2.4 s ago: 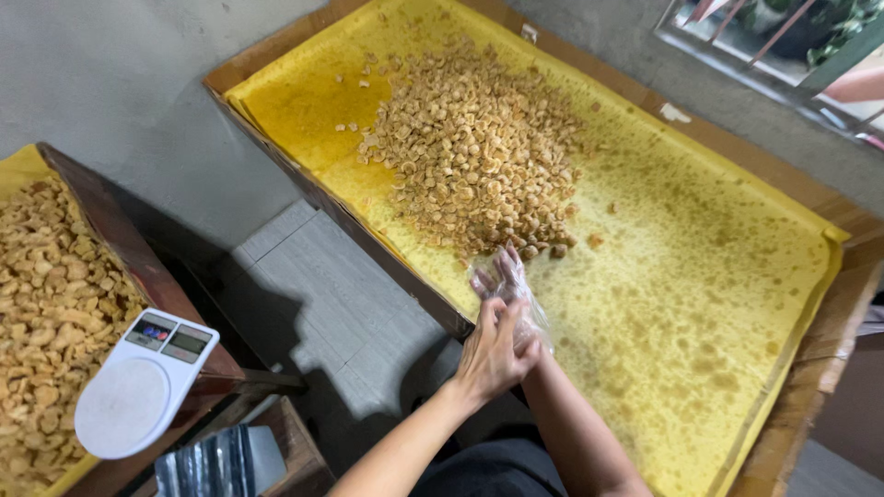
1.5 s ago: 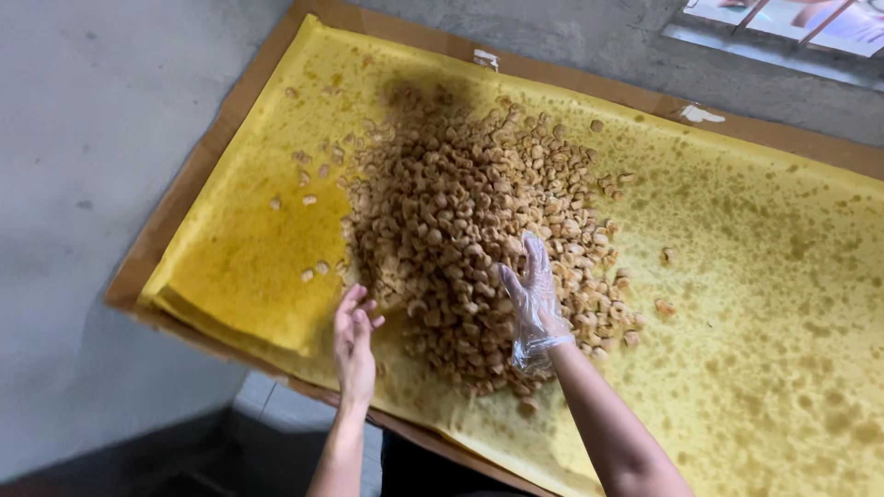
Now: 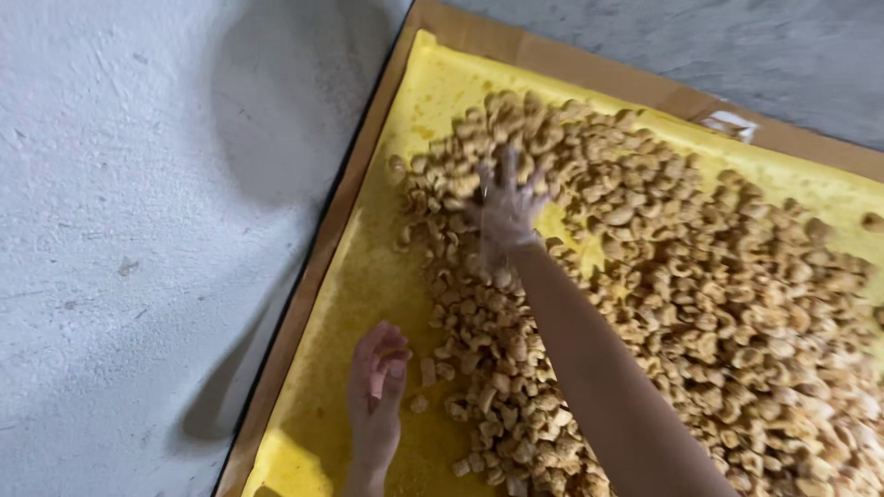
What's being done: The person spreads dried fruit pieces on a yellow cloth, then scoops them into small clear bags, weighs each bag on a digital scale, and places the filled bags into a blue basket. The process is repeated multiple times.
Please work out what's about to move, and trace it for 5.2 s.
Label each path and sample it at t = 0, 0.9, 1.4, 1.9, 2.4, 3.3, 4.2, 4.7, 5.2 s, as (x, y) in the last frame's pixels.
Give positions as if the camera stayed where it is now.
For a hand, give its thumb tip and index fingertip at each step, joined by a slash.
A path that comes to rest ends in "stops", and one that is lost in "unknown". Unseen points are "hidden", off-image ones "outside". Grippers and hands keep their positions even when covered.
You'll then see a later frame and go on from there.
pile of dried fruit pieces: (642, 304) (658, 338) (619, 342) (608, 344) (611, 357) (582, 338) (612, 350) (628, 368) (626, 391)
left hand: (394, 360)/(386, 326) (354, 439)/(338, 410) outside/(282, 490) (317, 482)/(305, 447) outside/(371, 459) (495, 435)/(482, 399) (492, 476)/(478, 440) outside outside
right hand: (450, 204)/(478, 157) (474, 395)/(493, 333) (439, 331)/(453, 285) (445, 409)/(452, 351) outside/(534, 437) (716, 298)/(758, 254) (805, 443)/(847, 411) outside/(736, 489) outside

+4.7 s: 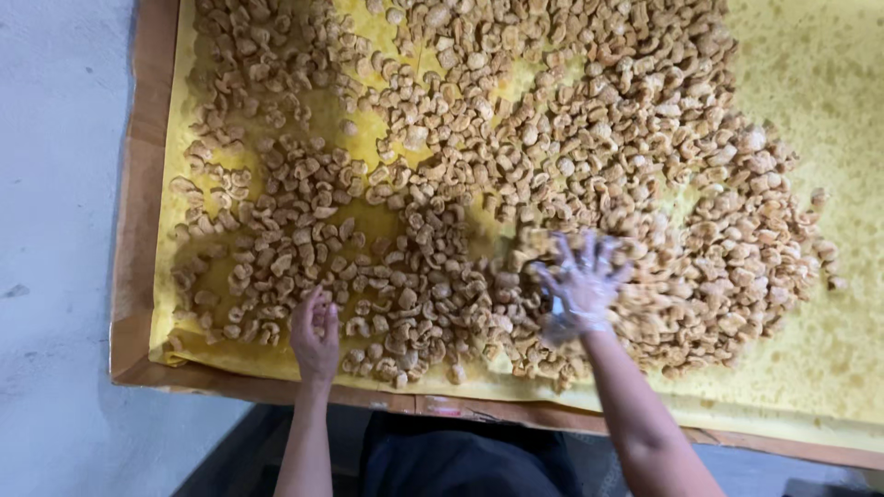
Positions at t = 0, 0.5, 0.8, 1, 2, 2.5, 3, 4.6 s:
pile of dried fruit pieces: (497, 179) (498, 201) (499, 189) (505, 184) (461, 133) (482, 144) (490, 148) (526, 173)
left hand: (332, 305)/(320, 286) (339, 335)/(323, 319) (348, 336)/(333, 317) (348, 338)/(335, 323) (341, 253)/(322, 238) (377, 243)/(360, 221) (418, 230)/(405, 211) (513, 269)/(510, 245)
right hand: (534, 274)/(565, 232) (461, 334)/(477, 288) (469, 294)/(490, 250) (416, 199)/(430, 149) (403, 102)/(416, 51) (504, 112)/(488, 36) (591, 86)/(620, 44) (622, 230)/(649, 200)

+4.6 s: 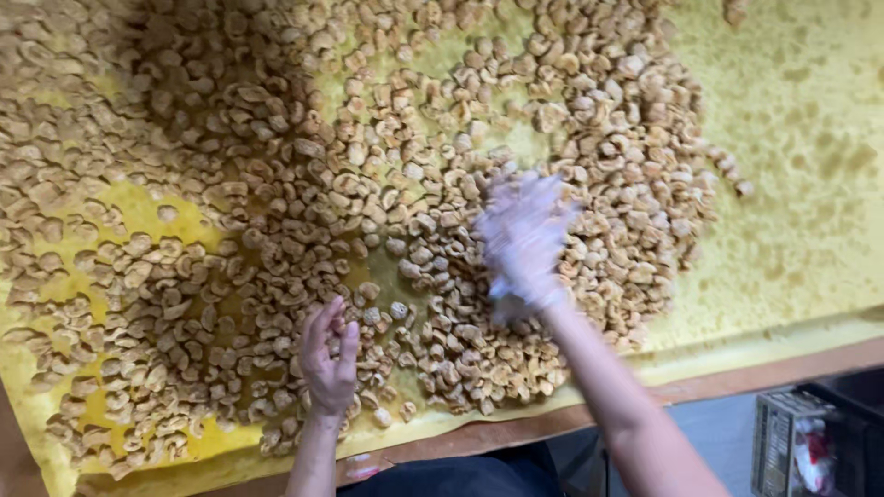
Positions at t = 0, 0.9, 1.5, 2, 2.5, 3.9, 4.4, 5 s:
pile of dried fruit pieces: (359, 200) (418, 222) (408, 228) (416, 215) (465, 201) (535, 181) (501, 199) (533, 196)
left hand: (352, 325)/(340, 300) (428, 390)/(415, 367) (404, 406)/(390, 386) (415, 405)/(397, 388) (527, 378)/(507, 367) (566, 366)/(556, 352) (586, 370)/(577, 355) (580, 371)/(572, 354)
right hand: (484, 224)/(500, 184) (460, 406)/(446, 364) (483, 354)/(484, 308) (462, 235)/(468, 188) (588, 139)/(600, 93) (725, 219)/(762, 155) (623, 301)/(644, 262) (758, 203)/(811, 147)

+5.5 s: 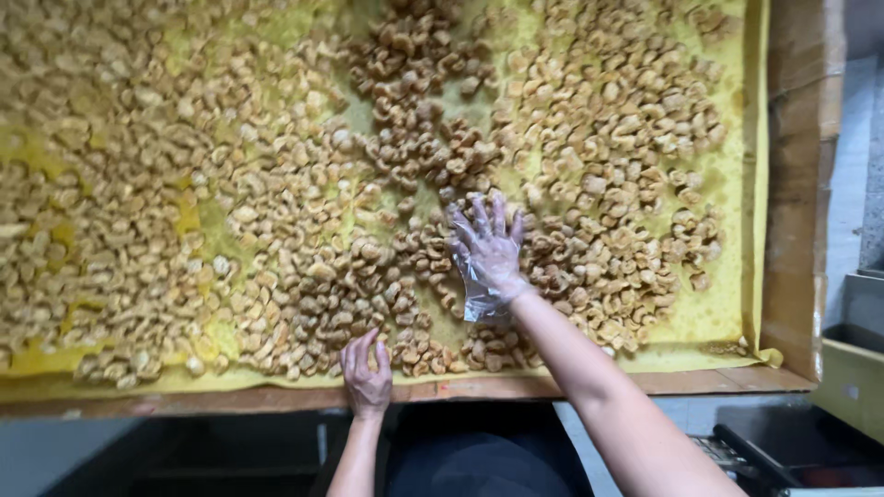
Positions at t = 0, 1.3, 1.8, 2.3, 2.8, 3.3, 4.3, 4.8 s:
pile of dried fruit pieces: (352, 179) (372, 173) (376, 149) outside stops
left hand: (379, 345)/(373, 332) (340, 289)/(306, 272) (428, 263)/(387, 232) (416, 269)/(379, 247) (216, 398)/(222, 386) outside outside outside
right hand: (449, 246)/(453, 210) (584, 246)/(626, 219) (587, 119)/(626, 86) (554, 31)/outside (355, 203)/(360, 152) outside outside outside

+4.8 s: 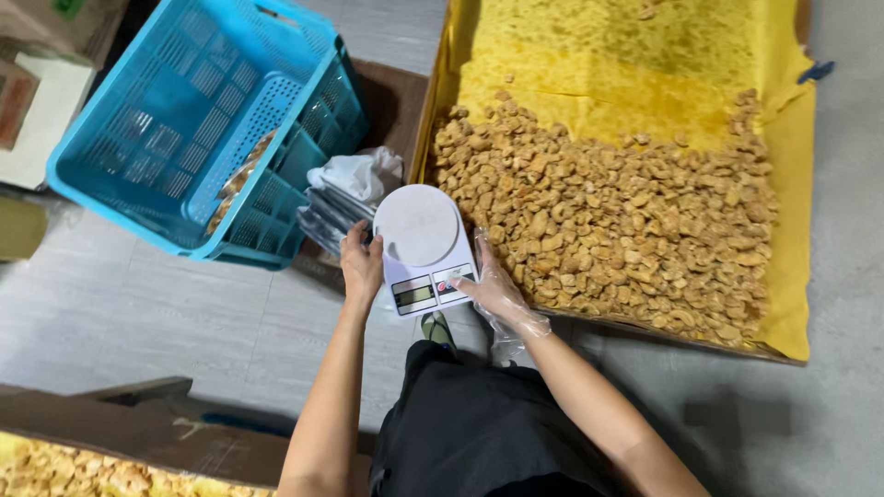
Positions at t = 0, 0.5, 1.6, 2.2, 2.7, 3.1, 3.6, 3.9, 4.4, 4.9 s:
clear and silver pouch: hidden hidden (321, 246) (513, 172) (562, 154) (531, 157) (560, 159) (584, 142) (581, 175) (570, 175)
left hand: (379, 236)/(363, 219) (385, 256)/(380, 249) (310, 247)/(312, 248) (576, 211)/(566, 216) (575, 198)/(579, 192) (571, 192)/(576, 184) (531, 203)/(532, 152) (547, 178)/(518, 135) (501, 166)/(495, 162) (509, 166)/(494, 155)
right hand: (454, 279)/(488, 232) (440, 286)/(474, 233) (563, 232)/(564, 220) (584, 206)/(572, 205) (580, 196)/(576, 210) (578, 194)/(574, 207) (587, 166)/(579, 181) (604, 181)/(595, 153) (660, 167)/(645, 169) (621, 191)/(609, 199)

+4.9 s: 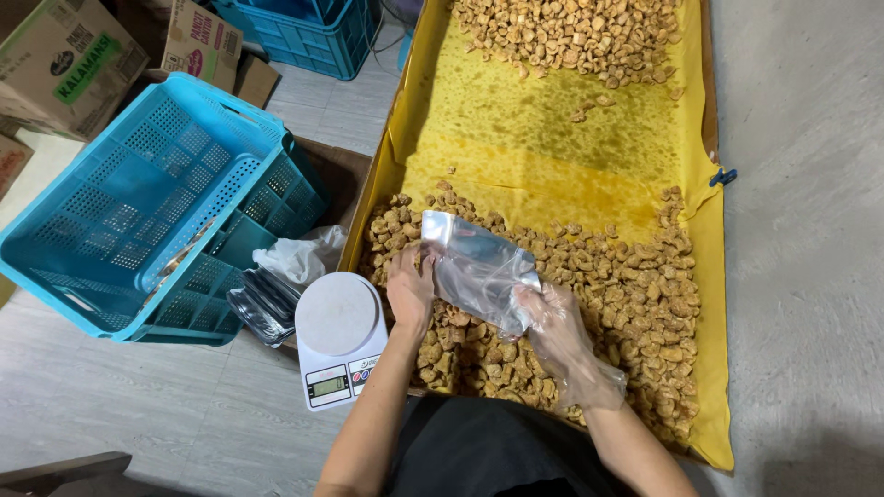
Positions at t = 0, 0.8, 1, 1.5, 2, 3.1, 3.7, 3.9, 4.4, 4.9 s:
clear and silver pouch: (479, 271) (493, 259) (501, 260) (507, 258) (515, 269) (400, 225) (374, 254) (376, 262) (445, 267) (516, 258)
handful of dried fruit pieces: hidden hidden hidden hidden hidden hidden (473, 272) (470, 288) (526, 274) (554, 228)
left hand: (428, 257)/(416, 246) (439, 252)/(424, 236) (431, 249)/(428, 243) (428, 244)/(424, 247) (437, 248)/(446, 264) (377, 252)/(393, 196) (360, 280)/(363, 232) (360, 287)/(361, 240) (433, 294)/(438, 241) (500, 279)/(506, 240)
right hand: (517, 291)/(511, 297) (528, 286)/(519, 287) (549, 284)/(543, 283) (551, 283)/(545, 280) (561, 286)/(552, 283) (494, 232)/(504, 200) (465, 308)/(452, 253) (460, 310)/(448, 270) (516, 263)/(517, 244) (535, 245)/(531, 206)

